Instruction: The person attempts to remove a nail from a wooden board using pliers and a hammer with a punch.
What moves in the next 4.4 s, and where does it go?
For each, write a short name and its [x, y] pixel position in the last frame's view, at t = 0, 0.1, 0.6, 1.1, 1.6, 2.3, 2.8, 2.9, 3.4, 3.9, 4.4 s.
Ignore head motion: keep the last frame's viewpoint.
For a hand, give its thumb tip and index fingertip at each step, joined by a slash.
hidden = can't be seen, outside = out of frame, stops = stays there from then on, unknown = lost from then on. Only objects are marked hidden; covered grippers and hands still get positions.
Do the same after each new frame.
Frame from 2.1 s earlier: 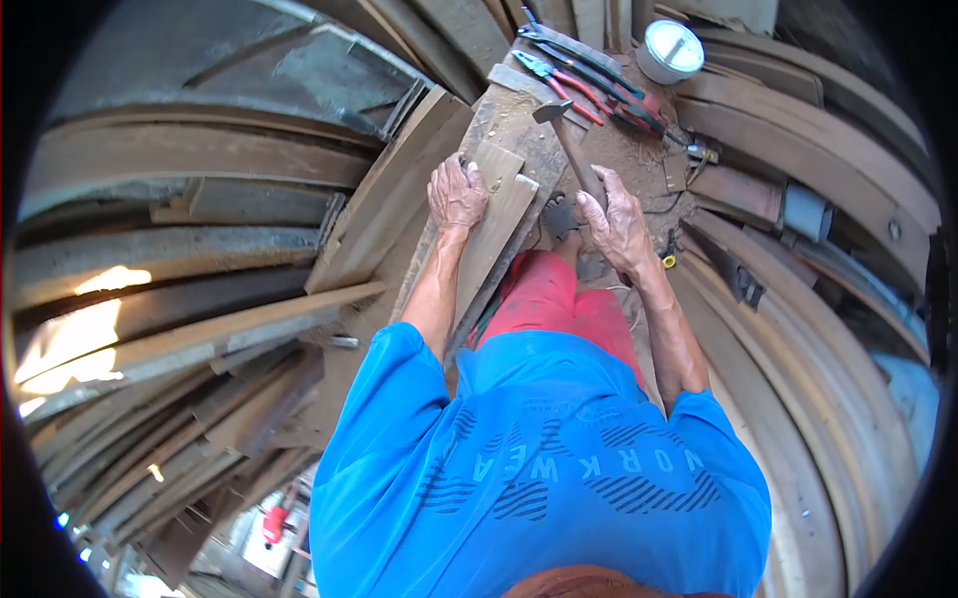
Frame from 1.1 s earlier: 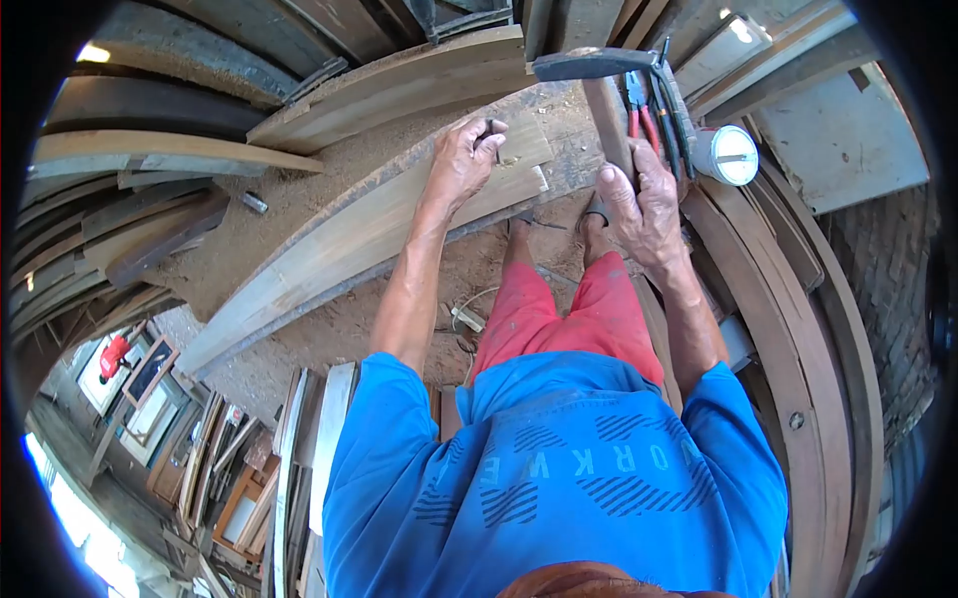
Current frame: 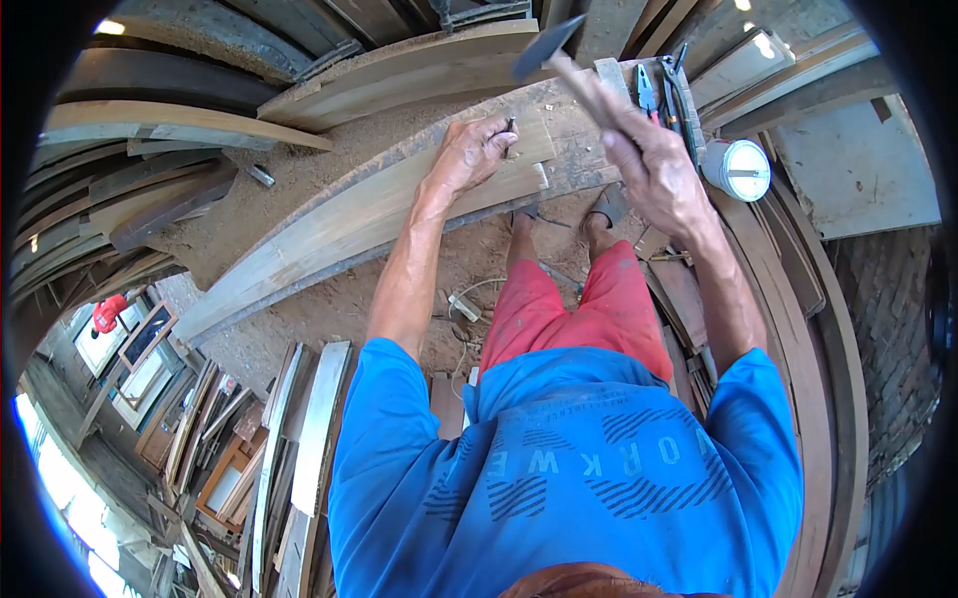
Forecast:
wooden-handled hammer: [596, 105] [589, 112] [583, 146] [581, 167] stops
thin metal punch: [509, 127] [509, 127] [501, 129] [482, 136] [472, 140] [549, 136] [606, 138] stops
long pale notched wooden board: [359, 214] [359, 214] [359, 214] [359, 214] [359, 214] [359, 214] [359, 214] [363, 210] [360, 201] [356, 196] [345, 192]
red-handled pliers: [648, 105] [648, 105] [648, 105] [648, 105] [648, 105] [648, 105] [648, 105] [640, 105] [650, 118] [564, 173] [508, 185]
left hand: [512, 137]/[510, 136] [513, 136]/[510, 135] [516, 131]/[510, 126] [494, 137]/[492, 136] [486, 141]/[485, 146] [491, 175]/[488, 154] [504, 186]/[508, 158] [508, 195]/[505, 144] [493, 192]/[483, 101] [499, 134]/[470, 82] [468, 176]/[462, 86]
right hand: [602, 143]/[588, 93] [596, 144]/[579, 94] [585, 150]/[577, 116] [494, 129]/[493, 123] [473, 125]/[470, 121] [569, 117]/[579, 120] [622, 121]/[635, 120] [637, 137]/[650, 129] [655, 139]/[659, 147] [602, 239]/[578, 212] [538, 236]/[519, 219]

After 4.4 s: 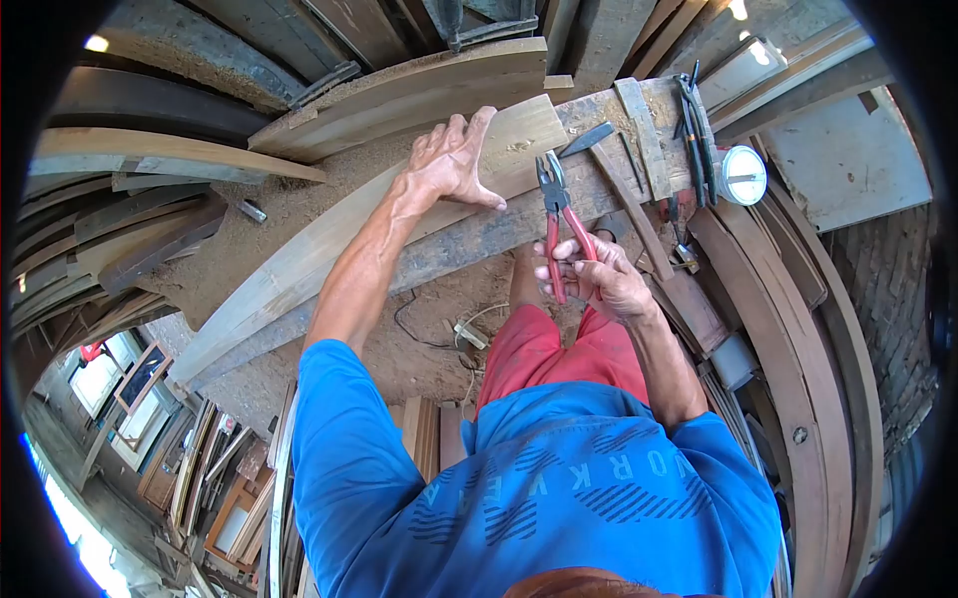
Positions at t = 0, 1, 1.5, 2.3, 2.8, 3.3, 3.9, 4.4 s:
long pale notched wooden board: [353, 227] [361, 243] stops
red-handled pliers: [560, 218] [551, 240] [551, 238] [550, 241] [555, 238] stops
left hand: [494, 206]/[481, 109] [502, 207]/[471, 154] stops
right hand: [578, 267]/[557, 250] [565, 285]/[543, 278] [569, 272]/[545, 274] [559, 261]/[540, 260] [560, 253]/[544, 262] [561, 256]/[551, 277] [564, 254]/[554, 277] [555, 253]/[544, 272]

